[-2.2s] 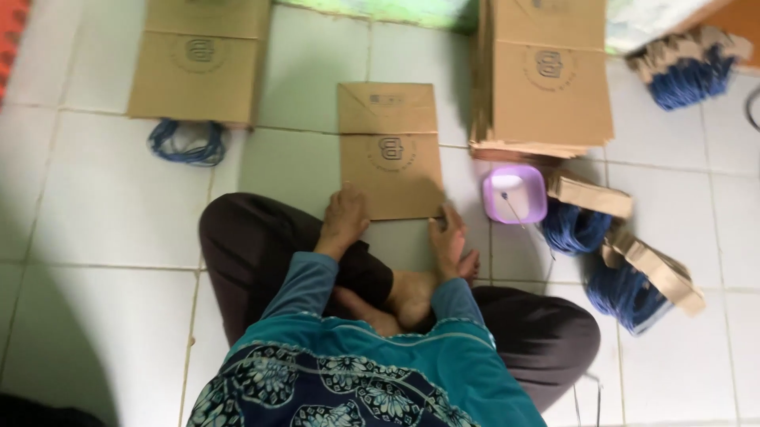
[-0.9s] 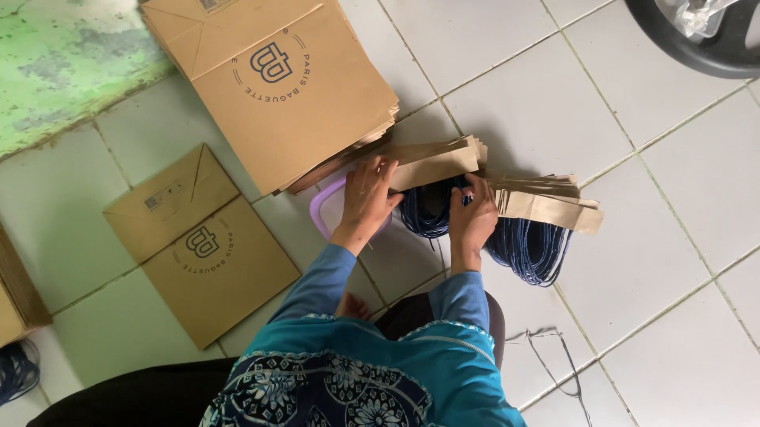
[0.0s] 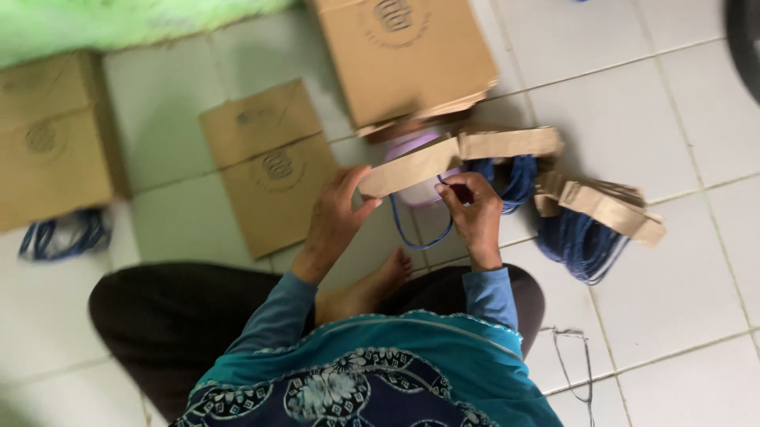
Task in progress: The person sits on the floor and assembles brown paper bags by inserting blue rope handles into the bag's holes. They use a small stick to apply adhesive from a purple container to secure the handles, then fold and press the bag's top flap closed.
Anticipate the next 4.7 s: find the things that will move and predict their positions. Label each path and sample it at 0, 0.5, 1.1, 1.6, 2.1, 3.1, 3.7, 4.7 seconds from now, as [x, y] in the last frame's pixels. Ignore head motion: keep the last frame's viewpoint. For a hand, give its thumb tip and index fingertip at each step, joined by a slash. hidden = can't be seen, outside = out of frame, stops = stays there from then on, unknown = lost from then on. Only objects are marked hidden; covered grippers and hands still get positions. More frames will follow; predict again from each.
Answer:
blue rope handle with paper strip: [411, 171] [334, 237] [303, 239] [306, 250] [311, 245] [314, 250] [308, 248] [292, 252]
blue rope handle with paper strip: hidden [338, 250] [306, 270] [316, 262] [322, 250] [315, 259] [312, 257] [301, 255]
small glue stick: [428, 187] [428, 187] [428, 187] [428, 187] [428, 187] [427, 193] [429, 184] [344, 234]
left hand: [378, 201]/[369, 168] [315, 265]/[299, 240] [333, 282]/[323, 242] [296, 261]/[313, 240] [301, 249]/[327, 237] [303, 257]/[313, 225] [320, 263]/[331, 242] [295, 250]/[321, 234]
right hand: [438, 184]/[448, 179] [367, 238]/[369, 234] [315, 276]/[314, 275] [344, 243]/[347, 240] [385, 209]/[390, 204] [437, 198]/[434, 198] [441, 198]/[443, 199] [354, 255]/[353, 249]

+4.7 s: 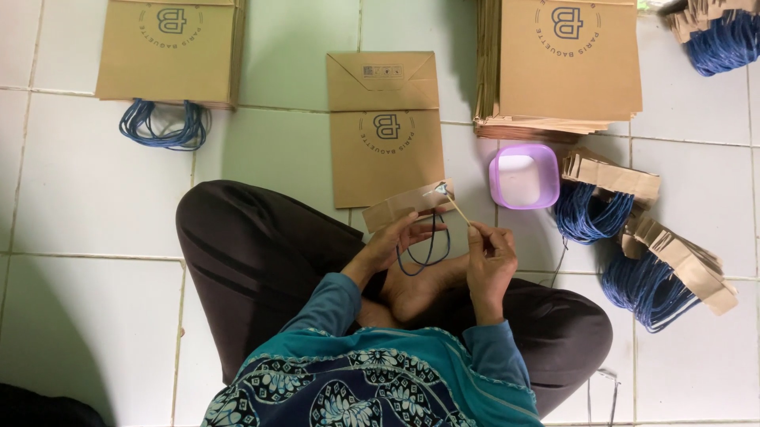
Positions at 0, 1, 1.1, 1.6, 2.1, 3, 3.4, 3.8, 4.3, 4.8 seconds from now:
small glue stick: [457, 209] [417, 220] [417, 219] [450, 216] [466, 210] [436, 220] [461, 210] [441, 218] [417, 225] [422, 225]
left hand: [417, 207]/[439, 202] [421, 210]/[440, 203] [421, 212]/[439, 206] [418, 212]/[437, 203] [418, 227]/[435, 203] [412, 230]/[431, 202] [412, 231]/[431, 200] [412, 232]/[431, 204] [409, 230]/[424, 208] [412, 231]/[423, 200]
right hand: [474, 229]/[474, 223] [435, 236]/[433, 230] [437, 237]/[435, 231] [461, 233]/[461, 228] [479, 231]/[477, 226] [450, 238]/[448, 233] [474, 231]/[473, 224] [459, 235]/[459, 229] [434, 241]/[434, 235] [448, 237]/[448, 230]

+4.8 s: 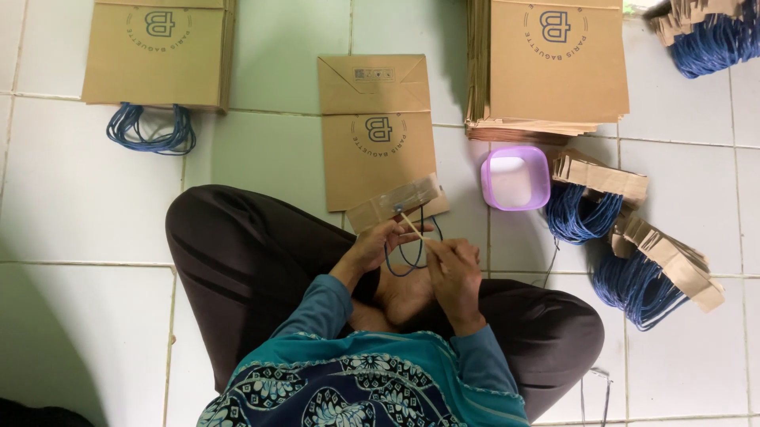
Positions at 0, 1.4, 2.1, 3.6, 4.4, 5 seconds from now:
small glue stick: [413, 228] [416, 227] [421, 228] [413, 221] [461, 204] [504, 200]
left hand: [403, 233]/[414, 202] [405, 234]/[422, 212] [409, 243]/[424, 210] [418, 221]/[421, 214] [421, 218]/[410, 207] [411, 228]/[423, 207]
right hand: [439, 239]/[439, 232] [433, 242]/[432, 235] [441, 240]/[440, 237] [429, 244]/[427, 232] [477, 225]/[476, 218] [511, 209]/[511, 205]

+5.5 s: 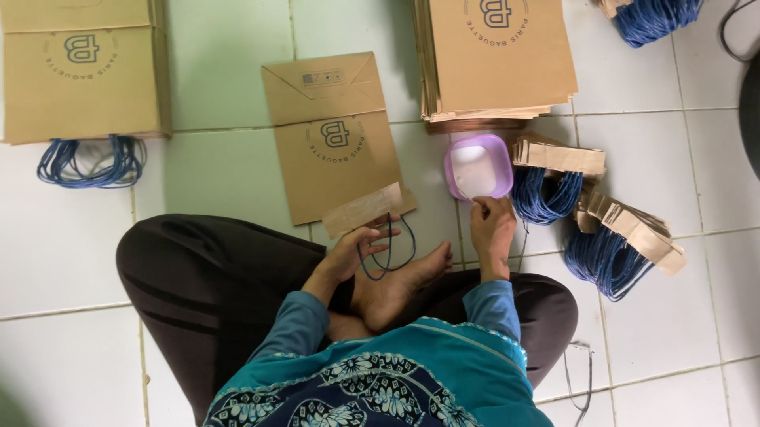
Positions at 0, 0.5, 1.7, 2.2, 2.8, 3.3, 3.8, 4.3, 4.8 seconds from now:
small glue stick: [469, 195] [490, 192] [336, 256] [367, 240] [358, 239] [350, 247] [339, 250] [366, 244] [344, 256]
left hand: [378, 231]/[392, 212] [382, 233]/[384, 208] [375, 237]/[385, 213] [378, 237]/[385, 218] [376, 228]/[377, 218] [385, 231]/[387, 221] [373, 230]/[390, 218] [379, 230]/[384, 222] [377, 235]/[380, 226]
right hand: [477, 205]/[475, 201] [497, 207]/[497, 201] [364, 263]/[359, 256] [395, 255]/[392, 246] [381, 251]/[378, 242] [377, 257]/[371, 246] [366, 260]/[358, 251] [392, 253]/[387, 245] [374, 266]/[369, 259]

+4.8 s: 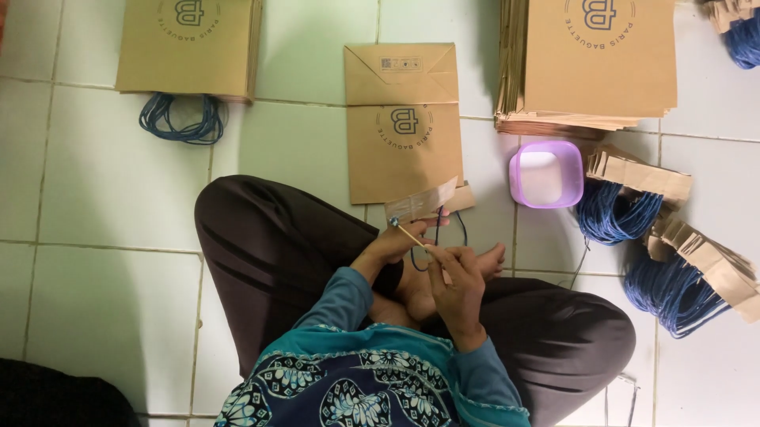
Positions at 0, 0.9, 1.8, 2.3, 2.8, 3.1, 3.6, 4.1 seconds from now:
blue rope handle with paper strip: [423, 204] [421, 203] [428, 206] [425, 206] [420, 199] [463, 187] [542, 193] [467, 188]
blue rope handle with paper strip: [437, 208] [437, 208] [439, 212] [437, 212] [434, 213] [436, 214] [442, 211] [454, 222]
small glue stick: [411, 237] [442, 228] [407, 232] [507, 202] [547, 197] stops
left hand: [438, 224]/[440, 217] [433, 228]/[441, 219] [446, 232]/[454, 234] [426, 243]/[452, 205] [421, 237]/[439, 197] [437, 226]/[456, 223] [417, 221]/[422, 212] [445, 219]/[460, 218]
right hand: [430, 254]/[428, 246] [458, 246]/[457, 239] [424, 250]/[419, 241] [514, 227]/[516, 218] [474, 219]/[464, 223] [487, 230]/[476, 232] [524, 234]/[514, 229] [441, 230]/[444, 241]

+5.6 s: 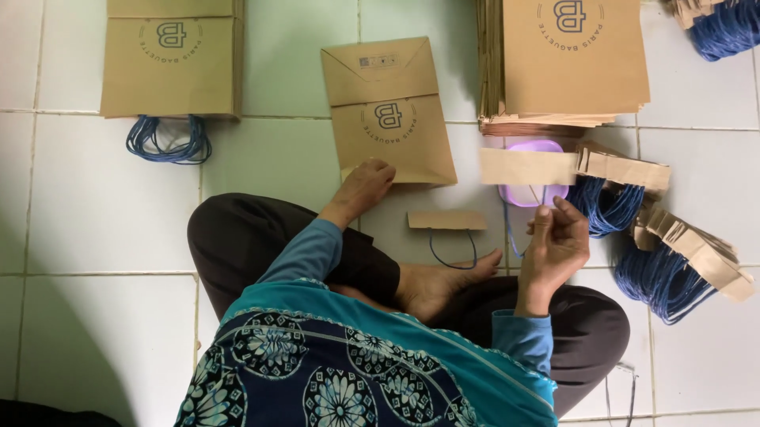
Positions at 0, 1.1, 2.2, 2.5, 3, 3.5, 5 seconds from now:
blue rope handle with paper strip: [527, 171] [420, 184] [408, 191] stops
left hand: [390, 183]/[392, 179] [395, 166]/[397, 167] [399, 181]/[397, 181] stops
right hand: [545, 207]/[556, 200] [455, 197]/[454, 183] [431, 194]/[430, 191] [430, 195]/[431, 193] [389, 204]/[394, 199] [390, 202]/[394, 200] [435, 195]/[432, 190]

